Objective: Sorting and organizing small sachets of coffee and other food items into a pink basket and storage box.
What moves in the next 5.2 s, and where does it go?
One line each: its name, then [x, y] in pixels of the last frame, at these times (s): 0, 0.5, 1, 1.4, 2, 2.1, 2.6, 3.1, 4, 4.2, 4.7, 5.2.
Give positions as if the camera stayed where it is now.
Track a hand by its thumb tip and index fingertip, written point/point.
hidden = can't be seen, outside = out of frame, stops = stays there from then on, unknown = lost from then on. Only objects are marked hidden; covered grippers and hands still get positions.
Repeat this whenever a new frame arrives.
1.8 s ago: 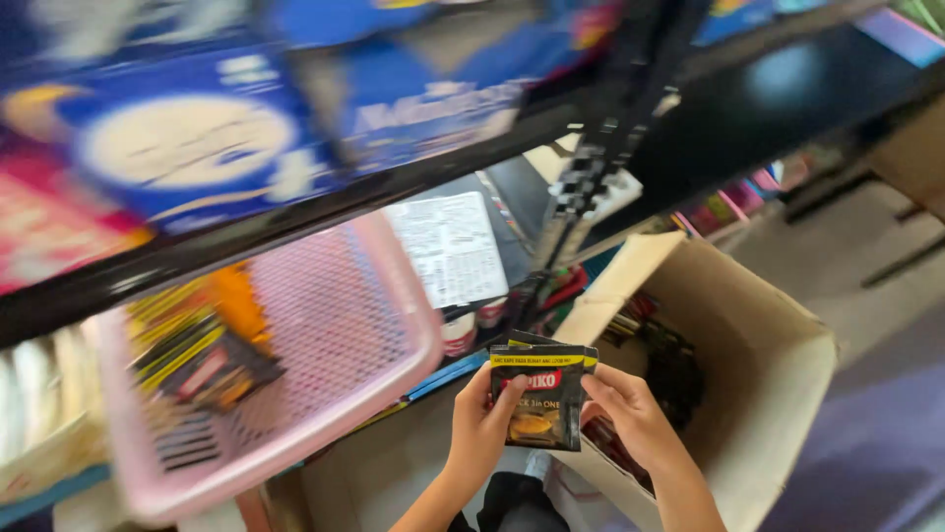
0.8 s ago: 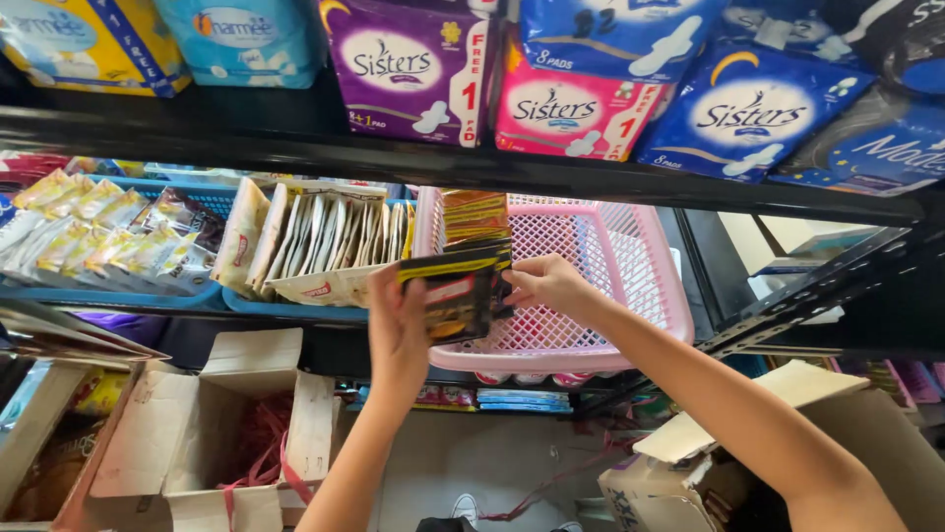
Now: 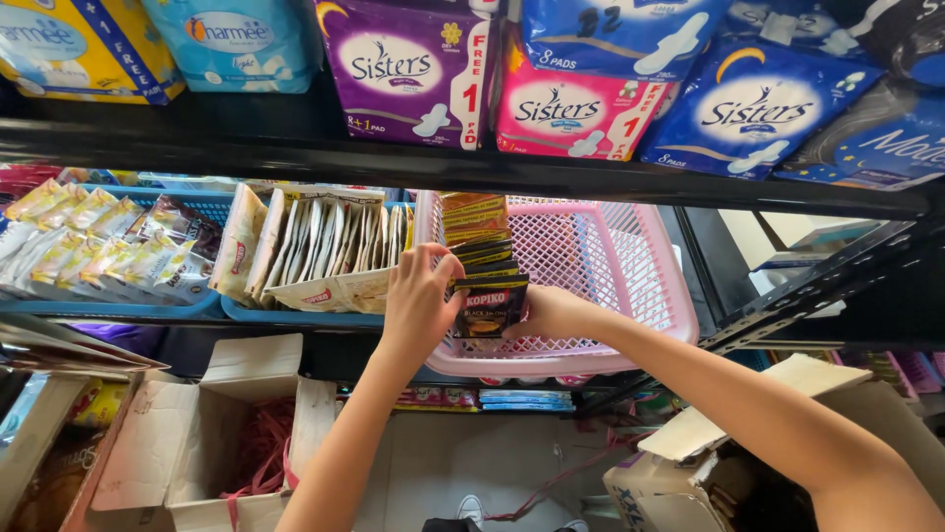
black Kopiko coffee sachet: hidden hidden hidden hidden hidden hidden hidden hidden [744, 412] [770, 441] [781, 445] [641, 412]
cream Kopiko Blanca sachet: hidden hidden hidden hidden hidden hidden hidden hidden [739, 413] [771, 448] [791, 434] [666, 384]
left hand: [461, 292]/[455, 277] [453, 303]/[434, 249] [492, 311]/[482, 263] [671, 447]/[693, 425] [719, 452]/[740, 431] [711, 434]/[728, 413] [707, 422]/[720, 410] [706, 423]/[716, 412] [709, 426]/[720, 416] [740, 438]/[758, 412] [754, 448]/[741, 410] [604, 411]/[595, 395]
right hand: [508, 334]/[509, 305] [501, 333]/[512, 303] [540, 336]/[554, 305] [767, 452]/[752, 419] [695, 475]/[691, 470] [687, 463]/[687, 457] [679, 438]/[685, 427] [684, 429]/[687, 408] [737, 429]/[745, 417] [763, 456]/[766, 461] [774, 446]/[776, 440] [690, 404]/[675, 390]

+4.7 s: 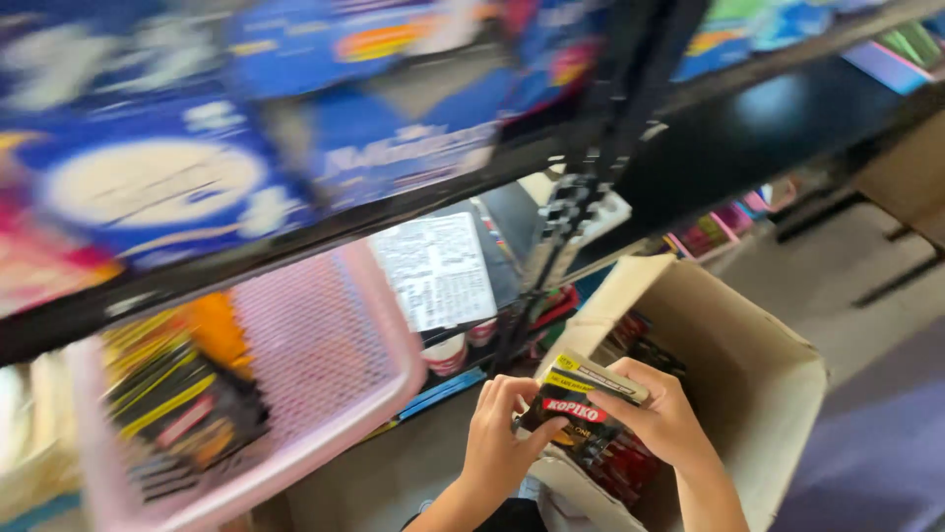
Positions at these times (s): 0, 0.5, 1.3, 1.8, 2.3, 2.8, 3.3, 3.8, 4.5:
black Kopiko coffee sachet: [573, 414] [363, 489] [238, 431] [157, 457] stops
cream Kopiko Blanca sachet: [605, 380] [385, 448] [223, 433] [210, 464] [247, 447] [262, 433] [246, 431] hidden hidden
left hand: [562, 420]/[538, 389] [352, 490]/[332, 479] [262, 422]/[232, 411] [200, 445]/[180, 408] [282, 441]/[261, 411] [290, 430]/[272, 408] [304, 412]/[255, 344] [300, 447]/[247, 381] [584, 454]/[593, 424]
right hand: [594, 399]/[596, 391] [464, 423]/[451, 411] [329, 351]/[329, 356] [289, 408]/[286, 387] [333, 433]/[326, 411] [340, 409]/[348, 397] [335, 412]/[331, 394] [341, 435]/[331, 406] [670, 390]/[657, 386]

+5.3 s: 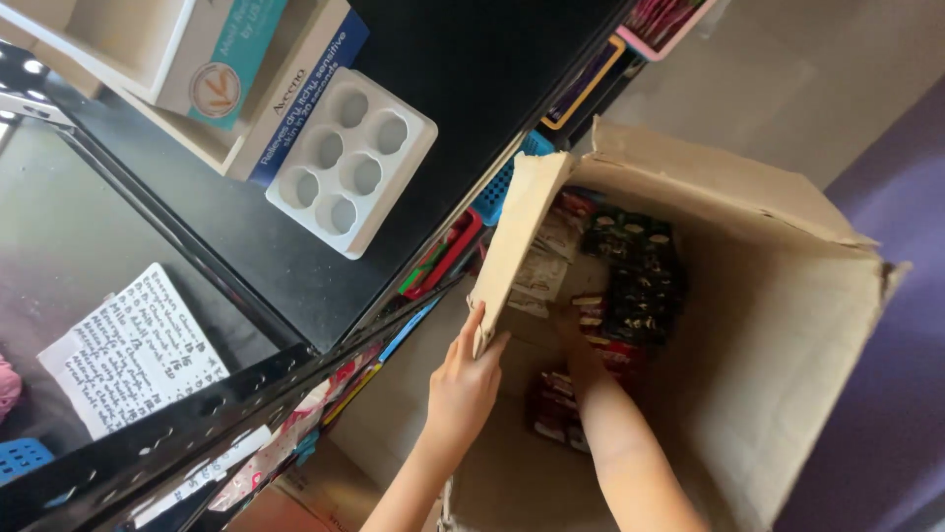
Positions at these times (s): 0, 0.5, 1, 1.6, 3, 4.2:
cream Kopiko Blanca sachet: [537, 281] [544, 289] [549, 454] outside outside outside
cream Kopiko Blanca sachet: hidden hidden [566, 423] outside outside outside
left hand: [489, 365]/[503, 337] [495, 379]/[511, 349] [504, 489]/[512, 452] outside outside outside
right hand: [544, 307]/[548, 303] [544, 299]/[546, 302] [583, 401]/[568, 385] outside outside outside

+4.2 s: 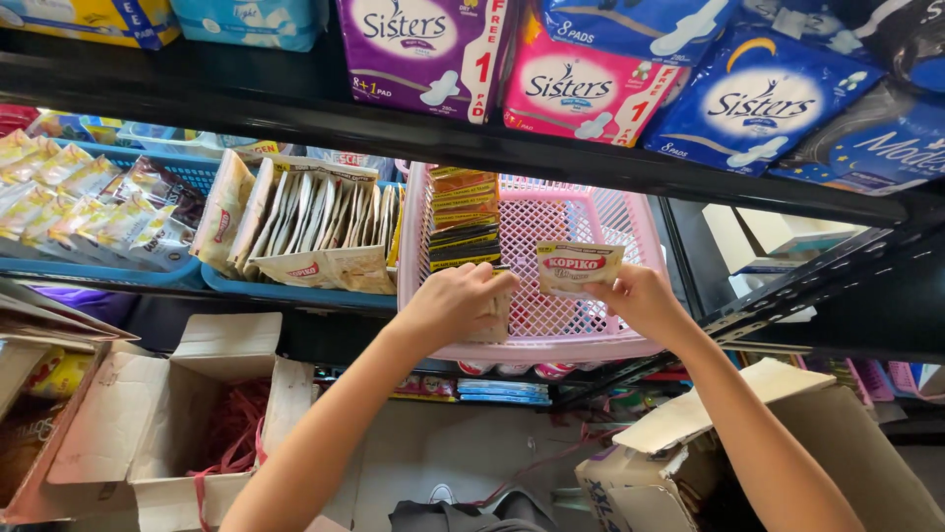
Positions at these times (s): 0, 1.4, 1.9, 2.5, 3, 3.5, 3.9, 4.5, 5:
cream Kopiko Blanca sachet: [499, 276] [535, 281] [567, 187] [526, 194] [531, 197] [528, 184] [533, 199] stops
cream Kopiko Blanca sachet: [577, 269] [528, 187] hidden hidden hidden hidden hidden hidden hidden
left hand: [497, 308]/[512, 286] [506, 269]/[508, 256] [541, 190]/[547, 178] [542, 141]/[540, 113] [493, 98]/[510, 83] [504, 130]/[497, 115] [543, 208]/[535, 180] [704, 474]/[714, 446] [684, 406]/[706, 389]
right hand: [589, 290]/[589, 283] [549, 178]/[545, 176] [557, 173]/[552, 168] [548, 194]/[549, 194] [554, 179]/[553, 185] [558, 191]/[566, 179] [570, 222]/[568, 209] [814, 449]/[796, 430] [669, 460]/[665, 454]

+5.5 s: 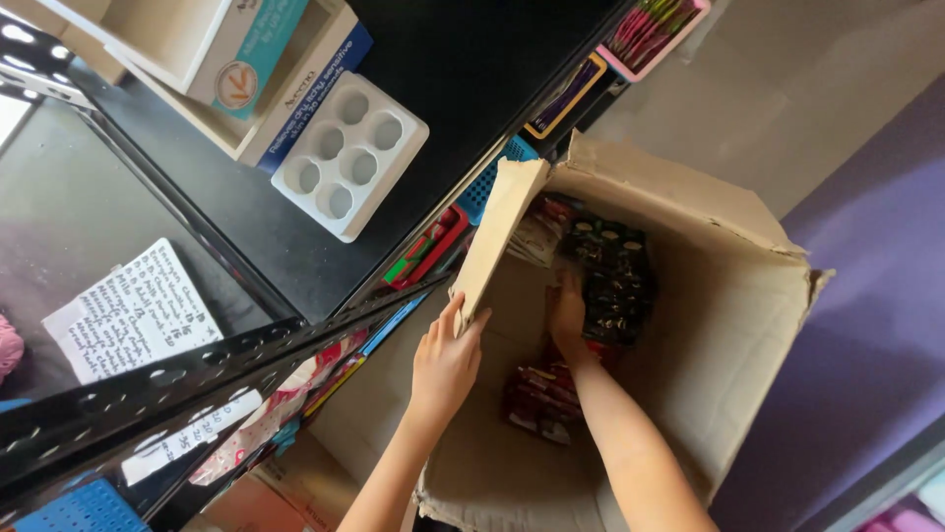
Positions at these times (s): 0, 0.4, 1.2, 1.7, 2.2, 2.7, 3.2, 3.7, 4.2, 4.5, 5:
cream Kopiko Blanca sachet: [532, 241] [532, 241] [540, 301] outside outside outside outside outside outside outside outside
left hand: [473, 342]/[485, 311] [472, 350]/[484, 317] [474, 393]/[482, 360] outside outside outside outside outside outside outside outside
right hand: [549, 287]/[556, 270] [545, 274]/[540, 260] [558, 325]/[558, 311] outside outside outside outside outside outside [4, 391]/outside outside

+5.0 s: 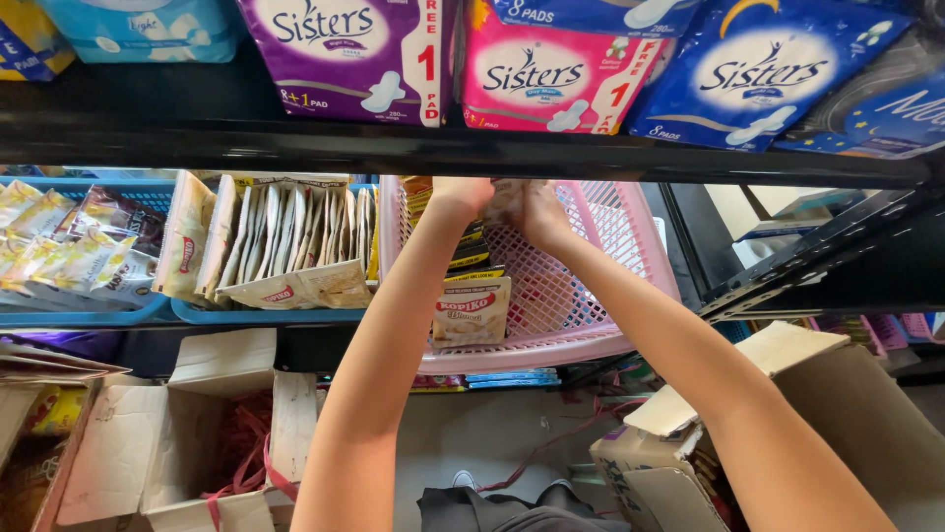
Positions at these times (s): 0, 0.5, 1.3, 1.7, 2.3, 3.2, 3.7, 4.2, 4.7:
cream Kopiko Blanca sachet: [505, 201] [505, 202] [510, 226] stops
bunch of cream Kopiko Blanca sachets: hidden hidden hidden [668, 406] [668, 406] [660, 397] [714, 389] [803, 415] [693, 436]
left hand: [490, 174]/[485, 156] [491, 188]/[482, 164] [703, 482]/[727, 419] [735, 513]/[744, 483] [676, 394]/[699, 386] [660, 388]/[679, 385] [687, 388]/[704, 374] [747, 430]/[758, 416] [661, 441]/[658, 431]
right hand: [504, 216]/[532, 178] [500, 229]/[540, 173] [707, 439]/[697, 385] [766, 513]/[756, 498] [643, 438]/[637, 438] [655, 424]/[651, 415] [698, 411]/[690, 413] [777, 430]/[765, 433] [693, 467]/[709, 426]

